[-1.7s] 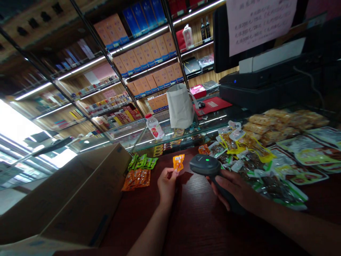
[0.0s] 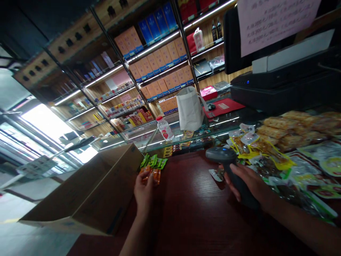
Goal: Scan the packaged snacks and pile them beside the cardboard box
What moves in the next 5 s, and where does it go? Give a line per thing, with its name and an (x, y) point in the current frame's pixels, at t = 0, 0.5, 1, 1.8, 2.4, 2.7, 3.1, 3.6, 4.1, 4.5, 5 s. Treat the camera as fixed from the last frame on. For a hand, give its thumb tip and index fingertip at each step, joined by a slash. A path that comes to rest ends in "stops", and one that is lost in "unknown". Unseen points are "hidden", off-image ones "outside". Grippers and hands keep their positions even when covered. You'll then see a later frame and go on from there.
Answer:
black handheld barcode scanner: (225, 159) (254, 132) (245, 137) (223, 159) (217, 170) (217, 170) (218, 170) (218, 170) (217, 171) (216, 170) (220, 164)
small orange snack packet: (214, 152) (215, 151) (207, 155) (192, 163) (192, 165) (193, 165) (193, 164) (184, 163) (142, 173) stops
left hand: (153, 174)/(150, 173) (208, 153)/(205, 153) unknown
right hand: (228, 165)/(222, 169) (259, 137)/(246, 147) (252, 140)/(240, 148) (226, 166)/(223, 174) (220, 179)/(223, 191) (220, 177)/(223, 189) (222, 178)/(223, 189) (221, 178)/(223, 189) (221, 179)/(223, 190) (220, 178)/(220, 186) (224, 171)/(222, 177)

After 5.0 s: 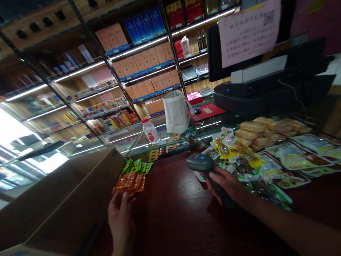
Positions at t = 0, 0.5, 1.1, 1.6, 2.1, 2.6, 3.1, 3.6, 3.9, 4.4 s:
black handheld barcode scanner: (205, 166) (227, 140) (210, 155) (209, 156) (208, 160) (207, 160) (210, 157) (207, 162) stops
clear green-edged snack pouch: (201, 176) (206, 176) (203, 176) (204, 176) (195, 172) (198, 173) (197, 171) (182, 160) stops
left hand: (129, 192)/(123, 190) (205, 182)/(199, 167) (191, 176)/(188, 173) (198, 181)/(197, 173) (191, 172)/(189, 164) (200, 178)/(197, 164) (196, 173)/(194, 172) (182, 165)/(179, 169) stops
right hand: (208, 172)/(207, 178) (233, 146)/(222, 151) (211, 164)/(209, 165) (209, 164)/(208, 166) (206, 168)/(207, 169) (204, 174)/(206, 173) (206, 168)/(209, 168) (206, 171)/(208, 175) (207, 167)/(208, 175) (207, 167)/(208, 176)

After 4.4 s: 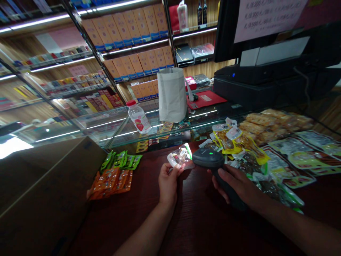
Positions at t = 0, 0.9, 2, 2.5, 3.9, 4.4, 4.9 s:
black handheld barcode scanner: (213, 162) (211, 178) outside outside (281, 167) (262, 177) (259, 194)
clear green-edged snack pouch: (180, 156) (134, 210) (83, 217) stops
clear green-edged snack pouch: hidden (209, 148) (209, 148) (209, 148) (201, 144) (193, 156) (178, 163)
left hand: (180, 164)/(176, 166) (135, 228)/(129, 231) (152, 226)/(151, 215) (210, 151)/(197, 146) (199, 150)/(194, 140) (188, 153)/(180, 155) (175, 168)/(174, 165)
right hand: (216, 169)/(213, 177) (219, 191)/(211, 191) outside/(309, 198) outside/(316, 213) (292, 185)/(269, 192) (273, 199)/(254, 204) (276, 221)/(250, 217)

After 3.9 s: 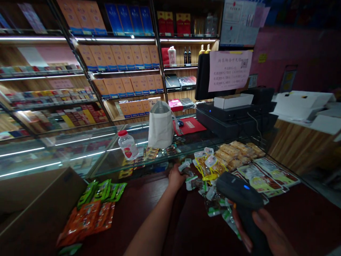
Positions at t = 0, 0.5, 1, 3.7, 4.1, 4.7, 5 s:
black handheld barcode scanner: (242, 196) (229, 206) (226, 222) hidden (211, 243) (261, 219) (268, 228)
clear green-edged snack pouch: (188, 171) (180, 184) (167, 192) outside outside stops
left hand: (185, 177)/(181, 167) (175, 181)/(168, 182) (163, 198)/(162, 195) outside outside (193, 203)/(193, 192) (189, 192)/(192, 189)
right hand: (248, 212)/(236, 218) (236, 225)/(226, 231) (234, 243)/(222, 243) unknown

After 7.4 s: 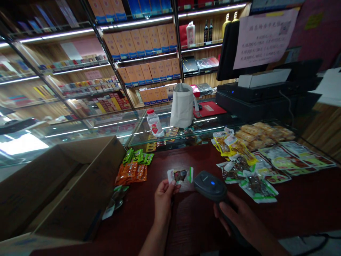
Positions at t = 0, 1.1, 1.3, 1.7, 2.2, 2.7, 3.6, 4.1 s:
black handheld barcode scanner: (213, 190) (222, 199) (219, 200) (214, 201) (221, 197) (253, 180) (303, 187) (304, 187)
clear green-edged snack pouch: (180, 176) (153, 185) (120, 198) (111, 203) (115, 201) stops
left hand: (176, 181)/(174, 182) (151, 197)/(148, 199) (120, 214)/(117, 207) (109, 220)/(111, 208) (105, 218)/(110, 206) (185, 187)/(183, 189) (228, 163)/(227, 159) (234, 156)/(233, 160)
right hand: (217, 201)/(216, 211) (228, 216)/(227, 228) (225, 213)/(225, 231) (221, 217)/(222, 232) (227, 212)/(226, 226) (258, 190)/(251, 199) (309, 197)/(289, 196) (311, 200)/(291, 201)

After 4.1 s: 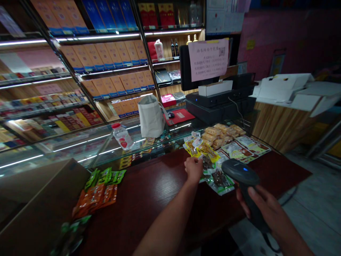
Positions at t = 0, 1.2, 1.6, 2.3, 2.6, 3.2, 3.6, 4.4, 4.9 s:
black handheld barcode scanner: (242, 176) (181, 200) (179, 198) (173, 200) (173, 203) (176, 210) (176, 213) (178, 215) (204, 189)
clear green-edged snack pouch: (205, 163) (165, 201) (150, 189) (149, 190) (149, 189) (149, 191) (148, 191) (91, 235) (91, 235)
left hand: (201, 160)/(200, 163) (163, 210)/(165, 202) (143, 199)/(143, 201) (140, 199)/(141, 203) (142, 199)/(142, 203) (142, 201)/(143, 203) (141, 201)/(141, 204) outside/(96, 243) (144, 225)/(147, 219)
right hand: (245, 186)/(238, 191) (182, 212)/(185, 216) (179, 209)/(183, 217) (173, 213)/(177, 221) (173, 216)/(177, 225) (177, 223)/(179, 235) (176, 228)/(181, 239) (179, 232)/(183, 241) (206, 201)/(204, 211)

